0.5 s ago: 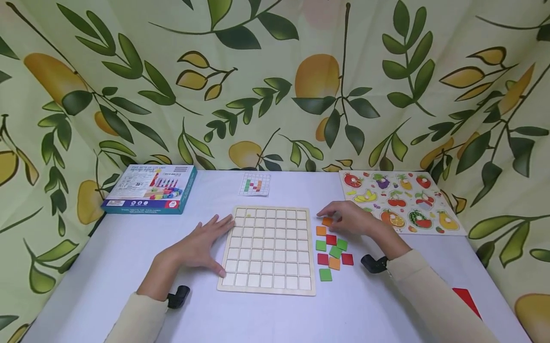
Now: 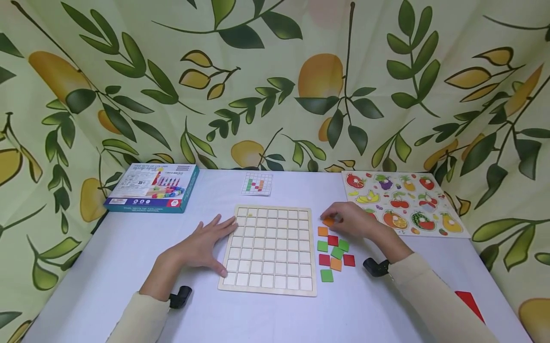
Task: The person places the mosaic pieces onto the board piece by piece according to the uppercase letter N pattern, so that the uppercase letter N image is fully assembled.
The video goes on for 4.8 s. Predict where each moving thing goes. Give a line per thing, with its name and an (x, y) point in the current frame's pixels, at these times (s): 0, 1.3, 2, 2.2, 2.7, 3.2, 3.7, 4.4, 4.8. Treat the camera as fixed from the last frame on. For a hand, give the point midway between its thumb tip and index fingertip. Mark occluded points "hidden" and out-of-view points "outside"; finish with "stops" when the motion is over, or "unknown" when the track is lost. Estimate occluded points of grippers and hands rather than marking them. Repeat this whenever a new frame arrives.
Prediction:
orange square tile: (328, 222) (319, 211) (300, 215) (292, 219) (282, 231) stops
right hand: (328, 225) (321, 216) (301, 218) (293, 223) (284, 234) (283, 237) (283, 238) (284, 238) (285, 234)

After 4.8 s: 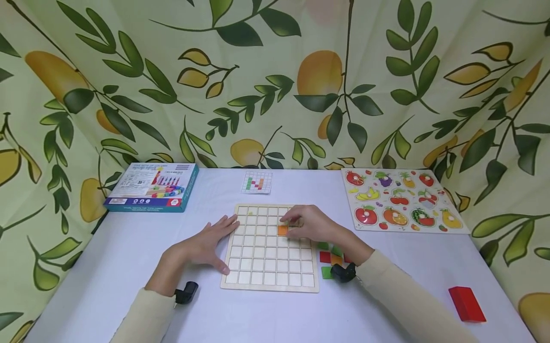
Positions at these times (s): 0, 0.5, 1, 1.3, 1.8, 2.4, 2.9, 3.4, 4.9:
orange square tile: (323, 229) (323, 229) (323, 229) (323, 229) (322, 229) (324, 229) (324, 227) (316, 222) (283, 240)
right hand: (285, 232) (307, 226) (323, 225) (322, 229) (323, 231) (324, 234) (322, 232) (317, 225) (283, 245)

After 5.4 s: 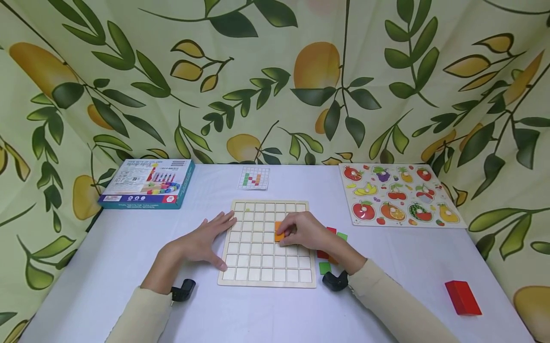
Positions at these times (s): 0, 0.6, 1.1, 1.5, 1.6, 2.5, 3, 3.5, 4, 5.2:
right hand: (279, 242) (279, 243) (279, 243) (279, 243) (279, 244) (304, 233) (330, 243) (333, 259) stops

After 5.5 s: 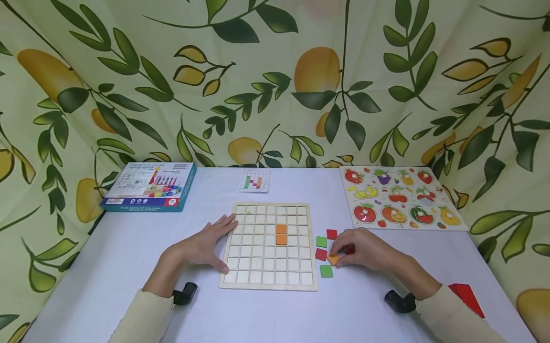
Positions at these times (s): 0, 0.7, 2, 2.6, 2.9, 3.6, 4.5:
orange square tile: (334, 258) (314, 241) (280, 252) stops
right hand: (335, 263) (316, 247) (281, 258) (281, 258) (281, 258) (281, 259) (290, 248)

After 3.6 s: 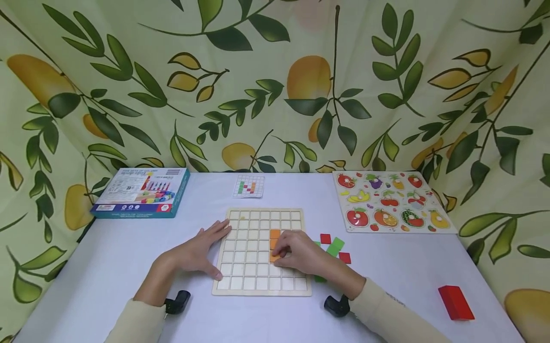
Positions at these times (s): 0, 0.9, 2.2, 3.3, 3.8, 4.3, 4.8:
red square tile: (326, 238) (326, 238) (325, 238) (328, 242) (326, 238) (304, 248) (284, 260)
right hand: (274, 264) (283, 252) (326, 242) (325, 249) (322, 244) (306, 252) (286, 266)

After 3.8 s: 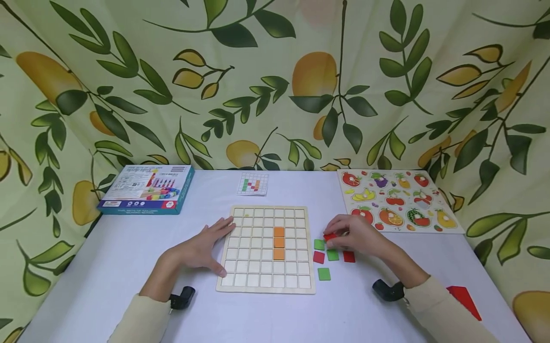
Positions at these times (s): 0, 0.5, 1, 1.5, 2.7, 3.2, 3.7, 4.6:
red square tile: (330, 236) (308, 246) (288, 258) (278, 266) stops
right hand: (327, 242) (310, 250) (289, 264) (279, 275) (278, 276) (284, 272) (314, 258) (320, 261)

